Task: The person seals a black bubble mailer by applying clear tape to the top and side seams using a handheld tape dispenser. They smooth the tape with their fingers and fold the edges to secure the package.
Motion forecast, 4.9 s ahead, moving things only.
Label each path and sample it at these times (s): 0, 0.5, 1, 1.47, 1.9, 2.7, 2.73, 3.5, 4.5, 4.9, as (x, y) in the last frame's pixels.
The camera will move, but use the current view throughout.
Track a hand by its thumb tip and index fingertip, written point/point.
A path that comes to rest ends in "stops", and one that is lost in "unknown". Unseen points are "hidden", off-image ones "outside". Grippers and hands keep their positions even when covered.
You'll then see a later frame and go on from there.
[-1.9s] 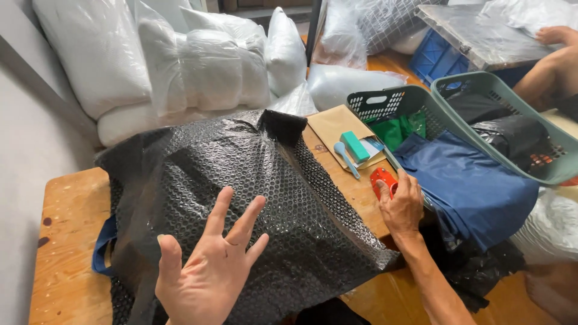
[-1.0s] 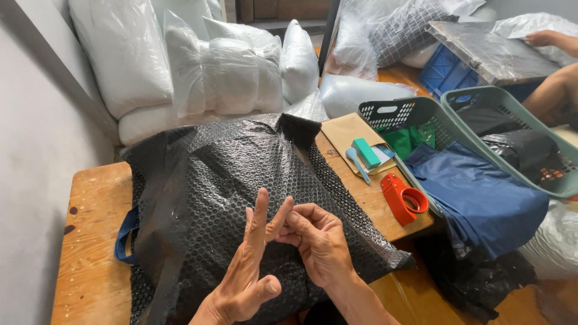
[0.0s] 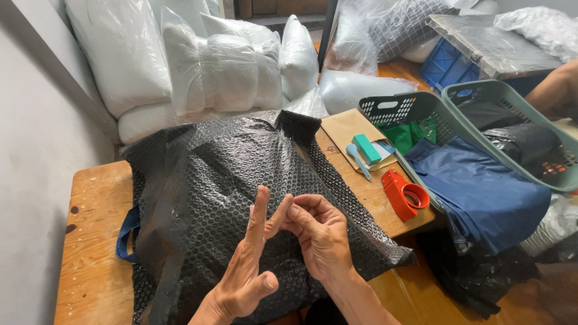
piece of clear tape: (287, 210) (290, 210) (289, 213) (286, 220) (282, 224) (285, 228) (285, 228) (253, 165) (204, 147) (188, 154)
left hand: (274, 275)/(262, 188) (280, 281)/(263, 189) (275, 278)/(261, 188) (274, 278)/(261, 187) (284, 285)/(259, 189) (298, 302)/(271, 213) (298, 299)/(270, 211) (190, 152)/(182, 138) (189, 162)/(184, 158) (187, 162)/(182, 157)
right hand: (292, 209)/(296, 202) (295, 210)/(300, 204) (293, 218)/(301, 210) (295, 224)/(301, 218) (293, 228)/(299, 221) (289, 234)/(298, 228) (290, 234)/(299, 228) (263, 157)/(270, 131) (201, 138)/(207, 112) (181, 148)/(187, 119)

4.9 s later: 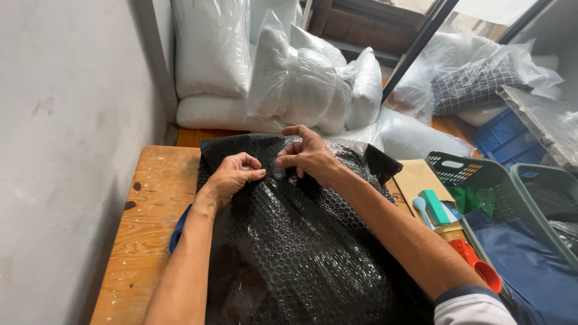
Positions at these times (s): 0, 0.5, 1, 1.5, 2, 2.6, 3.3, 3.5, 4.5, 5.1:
black bubble mailer: (294, 233) (291, 232) (292, 231) (291, 233) (291, 231) (291, 231) (289, 233) (289, 232) (326, 241) (326, 238)
left hand: (265, 174)/(259, 167) (265, 173)/(258, 166) (265, 174)/(257, 166) (265, 171)/(254, 164) (264, 175)/(251, 167) (261, 176)/(253, 169) (259, 175)/(252, 168) (259, 176)/(252, 169) (312, 182)/(285, 157) (312, 186)/(287, 157)
right hand: (276, 163)/(284, 133) (271, 163)/(283, 137) (270, 166)/(280, 142) (268, 177)/(276, 143) (268, 176)/(283, 141) (268, 160)/(281, 147) (264, 181)/(274, 148) (262, 193)/(269, 167) (338, 189)/(350, 169) (346, 160)/(350, 160)

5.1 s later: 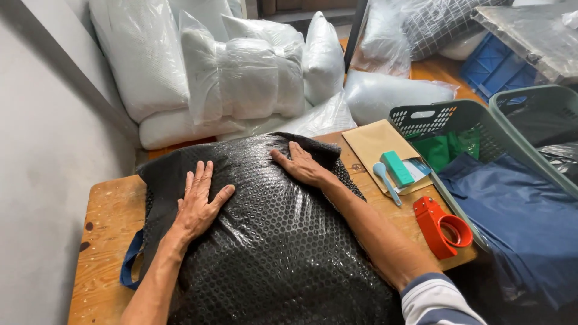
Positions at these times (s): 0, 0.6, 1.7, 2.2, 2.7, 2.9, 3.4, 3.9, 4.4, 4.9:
black bubble mailer: (264, 233) (270, 242) (253, 267) (253, 258) (244, 246) (226, 244) (242, 236) (247, 248) (247, 246) (244, 235)
left hand: (234, 186)/(211, 162) (231, 178)/(189, 168) (176, 291)/(146, 260) unknown
right hand: (268, 150)/(290, 144) (286, 142)/(293, 137) outside/(240, 283) (254, 180)/(259, 153) (292, 143)/(307, 148) (323, 189)/(335, 192) (327, 239)/(356, 204) (323, 250)/(366, 206) outside (203, 320)/(198, 320)

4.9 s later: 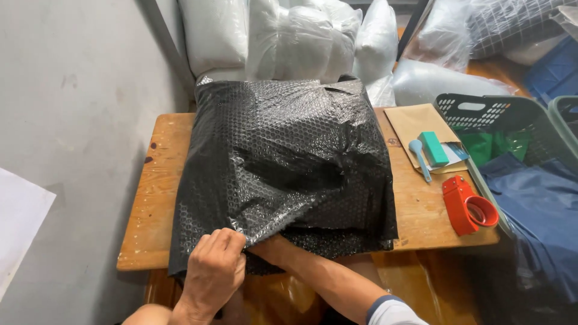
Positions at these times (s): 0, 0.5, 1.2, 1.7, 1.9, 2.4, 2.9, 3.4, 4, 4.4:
black bubble mailer: (284, 170) (282, 170) (273, 169) (278, 165) (278, 167) (279, 165) (274, 164) (277, 164) stops
left hand: (229, 251)/(239, 248) (239, 246)/(257, 223) (282, 219)/(265, 217) (298, 234)/(284, 231) (300, 213)/(297, 205) (308, 216)/(299, 202) (306, 220)/(296, 203) stops
right hand: (237, 235)/(232, 235) (261, 283)/(259, 242) (302, 223)/(304, 203) (305, 206)/(308, 196) (310, 201)/(307, 200) (343, 203)/(337, 201) (374, 233)/(403, 223) (396, 246)/(423, 220) (340, 202)/(348, 196) (348, 200)/(359, 196)

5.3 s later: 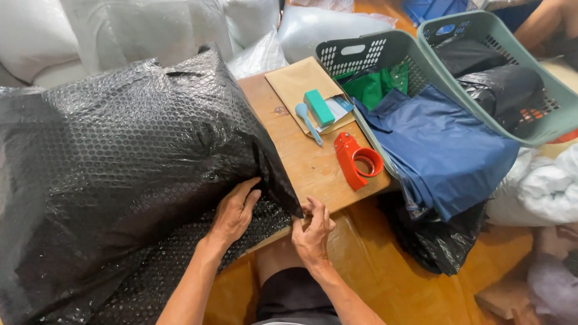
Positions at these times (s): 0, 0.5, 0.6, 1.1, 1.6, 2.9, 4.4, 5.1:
black bubble mailer: (131, 185) (137, 187) (137, 189) (136, 182) (131, 177) (129, 182) (144, 189) (147, 183)
left hand: (257, 189)/(260, 177) (264, 196)/(263, 184) (263, 195)/(263, 184) (266, 193)/(265, 187) (267, 198)/(266, 182) (265, 197)/(261, 185) (81, 284)/(82, 279) (113, 271)/(88, 268)
right hand: (293, 217)/(307, 199) (292, 215)/(294, 206) (295, 217)/(295, 207) (295, 213)/(285, 197) (291, 218)/(292, 197) (266, 226)/(271, 213) (107, 276)/(93, 254) (124, 278)/(96, 243)

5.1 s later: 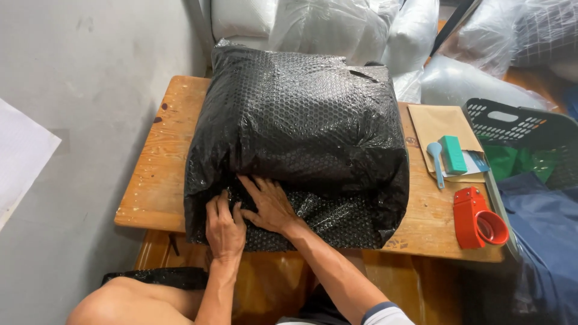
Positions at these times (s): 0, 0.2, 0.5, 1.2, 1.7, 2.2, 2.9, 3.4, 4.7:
black bubble mailer: (298, 149) (297, 149) (294, 149) (282, 142) (287, 145) (290, 150) stops
red tape dispenser: (478, 219) (478, 219) (478, 219) (478, 219) (480, 212) (470, 251) (369, 295) (363, 298) (362, 302)
left hand: (238, 202)/(225, 190) (236, 203)/(221, 183) (235, 203)/(218, 184) (230, 197)/(212, 193) (316, 208)/(306, 193) (361, 225)/(359, 218) (337, 243)/(343, 243) (338, 245)/(347, 253) (352, 258)/(348, 247)
right hand: (242, 211)/(239, 175) (241, 213)/(238, 173) (250, 214)/(253, 192) (317, 211)/(322, 186) (449, 212)/(473, 212) (463, 257)/(461, 257) (372, 308)/(362, 300) outside/(358, 304) (351, 324)/(355, 309)

